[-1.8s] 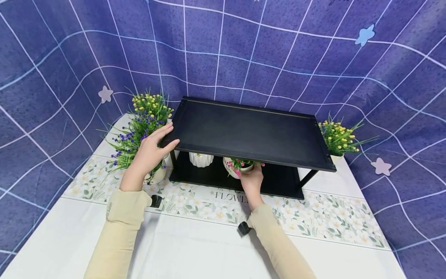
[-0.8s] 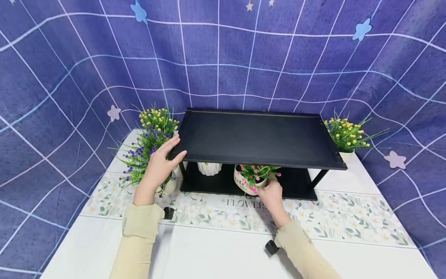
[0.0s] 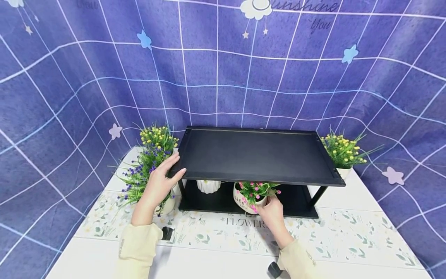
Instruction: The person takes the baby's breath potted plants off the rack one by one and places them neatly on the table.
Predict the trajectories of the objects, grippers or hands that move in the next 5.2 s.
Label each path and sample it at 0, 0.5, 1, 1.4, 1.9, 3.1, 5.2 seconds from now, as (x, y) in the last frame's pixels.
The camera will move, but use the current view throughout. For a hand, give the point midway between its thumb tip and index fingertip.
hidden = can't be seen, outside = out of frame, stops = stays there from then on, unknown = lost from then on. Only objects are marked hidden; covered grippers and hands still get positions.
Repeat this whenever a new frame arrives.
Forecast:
pink flowers in oval "Life" pot: (251, 195) (251, 194) (252, 195) (254, 196) (258, 201) (268, 208) hidden
right hand: (255, 199) (255, 201) (256, 203) (259, 203) (262, 206) (268, 215) unknown

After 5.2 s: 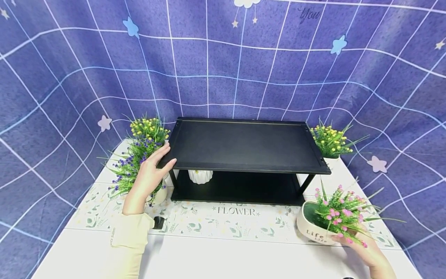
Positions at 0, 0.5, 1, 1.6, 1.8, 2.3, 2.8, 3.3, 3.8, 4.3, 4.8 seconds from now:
pink flowers in oval "Life" pot: hidden hidden (342, 191) (335, 177) (333, 175) (332, 171) (333, 168) (336, 168) stops

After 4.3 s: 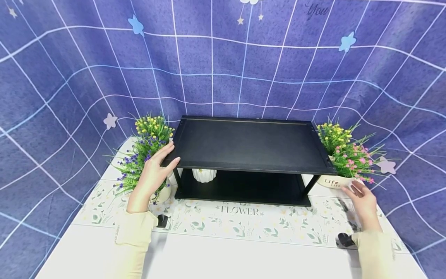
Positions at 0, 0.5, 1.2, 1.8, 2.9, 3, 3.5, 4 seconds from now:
right hand: (344, 184) (345, 188) (322, 192) (279, 185) (230, 174) (226, 174) (214, 172) (208, 167)

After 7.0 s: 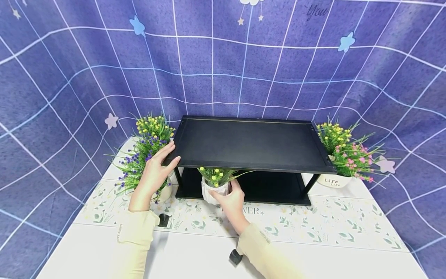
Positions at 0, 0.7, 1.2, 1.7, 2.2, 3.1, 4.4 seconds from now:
yellow flowers in white ribbed pot: (216, 184) (227, 189) (243, 192) (258, 193) (278, 196) (323, 202) (344, 189)
right hand: (211, 181) (223, 189) (238, 193) (254, 194) (273, 199) (319, 206) (337, 189)

